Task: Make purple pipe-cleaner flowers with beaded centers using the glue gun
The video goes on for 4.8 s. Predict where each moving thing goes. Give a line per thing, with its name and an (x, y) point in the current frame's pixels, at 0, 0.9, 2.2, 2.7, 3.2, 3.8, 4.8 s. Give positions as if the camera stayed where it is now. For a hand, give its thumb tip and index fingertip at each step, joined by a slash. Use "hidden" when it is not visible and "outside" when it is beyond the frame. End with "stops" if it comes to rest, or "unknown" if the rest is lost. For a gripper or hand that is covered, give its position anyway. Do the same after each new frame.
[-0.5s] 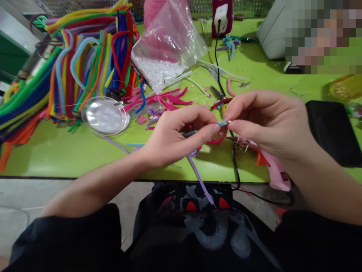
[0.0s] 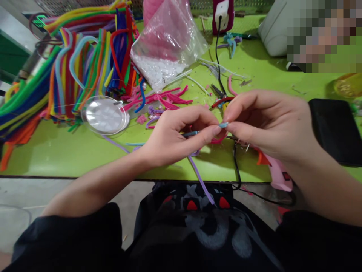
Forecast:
left hand: (223, 130)/(218, 136) (230, 137)/(224, 135) (218, 129)/(215, 131) (218, 124)/(215, 127) (223, 124)/(216, 127) (237, 134)/(217, 128) (238, 132)/(216, 128)
right hand: (220, 130)/(228, 123) (225, 131)/(222, 140) (262, 108)/(262, 106) (229, 111)/(233, 100) (222, 120)/(230, 107) (222, 122)/(233, 107) (221, 122)/(231, 111)

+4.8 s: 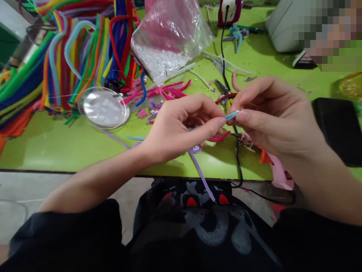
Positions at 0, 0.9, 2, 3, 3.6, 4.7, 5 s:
light blue pipe cleaner: (191, 128) (192, 125) (191, 134) (193, 131) (193, 132) (190, 138) (187, 137)
left hand: (247, 128)/(222, 124) (229, 131)/(225, 131) (223, 135)/(224, 135) (231, 126)/(223, 130) (232, 130)/(222, 133) (222, 147)/(219, 147) (211, 141)/(210, 141)
right hand: (229, 118)/(241, 106) (228, 126)/(221, 123) (305, 119)/(307, 117) (229, 118)/(231, 120) (228, 122)/(229, 125) (228, 143)/(224, 146) (273, 129)/(273, 126)

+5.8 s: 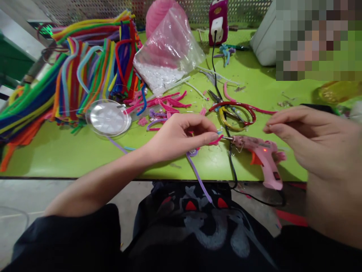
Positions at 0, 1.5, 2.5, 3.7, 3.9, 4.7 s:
light blue pipe cleaner: (186, 137) (187, 136) (186, 134) (186, 134) (186, 134) (182, 125)
left hand: (222, 137)/(216, 140) (230, 139)/(216, 137) (224, 132)/(213, 132) (224, 136)/(212, 132) (225, 134)/(212, 132) (214, 122)/(211, 123)
right hand: (266, 127)/(265, 127) (224, 132)/(220, 126) (309, 60)/(323, 43) (288, 84)/(291, 83) (278, 69)/(328, 55) unknown

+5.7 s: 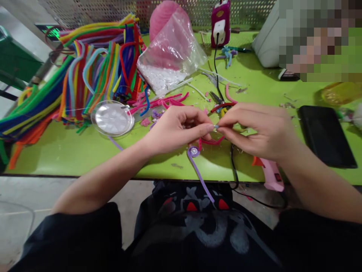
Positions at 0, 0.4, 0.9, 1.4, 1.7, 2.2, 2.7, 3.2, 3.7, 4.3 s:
light blue pipe cleaner: (188, 131) (188, 135) (191, 135) (186, 126) (187, 128) (188, 129) (194, 130) (194, 129) (195, 130) (193, 132)
left hand: (223, 136)/(213, 133) (221, 140)/(215, 138) (228, 138)/(215, 137) (213, 119)/(210, 123) (211, 123)/(210, 126) (211, 126)/(210, 129) (230, 126)/(216, 130) (233, 135)/(218, 130) (234, 137)/(217, 131) (229, 133)/(214, 134)
right hand: (221, 127)/(221, 133) (222, 128)/(220, 134) (228, 128)/(226, 134) (268, 130)/(266, 129) (253, 130)/(250, 132) (255, 131)/(254, 134) (223, 109)/(222, 115) (224, 115)/(222, 116) (224, 116)/(221, 117) (223, 120)/(219, 124)

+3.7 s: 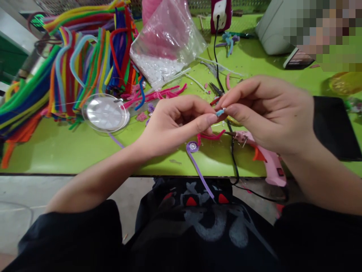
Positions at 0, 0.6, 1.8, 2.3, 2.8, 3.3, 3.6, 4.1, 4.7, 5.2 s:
light blue pipe cleaner: (192, 123) (190, 126) (190, 127) (192, 127) (191, 127) (191, 129) (188, 129) (185, 133) (167, 144) (156, 150)
left hand: (235, 130)/(216, 124) (230, 126)/(213, 128) (235, 127)/(216, 128) (229, 136)/(218, 128) (231, 123)/(216, 129) (233, 128)/(219, 131) (218, 125)/(214, 135) (215, 115)/(210, 129) (205, 125)/(205, 128) (188, 140)/(192, 143)
right hand: (224, 107)/(221, 108) (223, 112)/(219, 117) (224, 115)/(223, 116) (222, 111)/(225, 116) (219, 121)/(221, 120) (222, 120)/(222, 124) (223, 119)/(220, 125) (221, 117)/(220, 122) (218, 124)/(216, 127) (206, 142)/(209, 142)

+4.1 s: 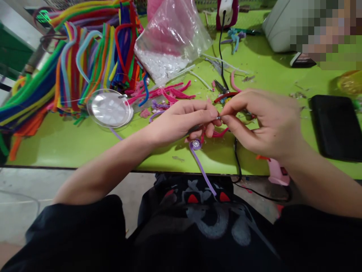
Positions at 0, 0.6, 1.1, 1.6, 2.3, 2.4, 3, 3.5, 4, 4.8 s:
light blue pipe cleaner: (189, 130) (171, 140) (159, 146) (154, 149) (157, 155) (156, 156) (164, 143) (168, 148) (173, 146) (177, 139)
left hand: (220, 112)/(215, 126) (209, 122)/(208, 125) (192, 137)/(196, 140) (191, 146)/(199, 143) (197, 151)/(200, 148) (196, 151)/(196, 149) (202, 143)/(208, 144) (209, 123)/(208, 124) (210, 121)/(209, 120) (213, 121)/(211, 116)
right hand: (226, 114)/(225, 119) (223, 122)/(221, 124) (209, 140)/(212, 140) (213, 147)/(214, 148) (216, 154)/(216, 159) (213, 154)/(215, 159) (214, 143)/(214, 145) (295, 113)/(301, 112) (264, 108)/(263, 108) (216, 116)/(215, 114)

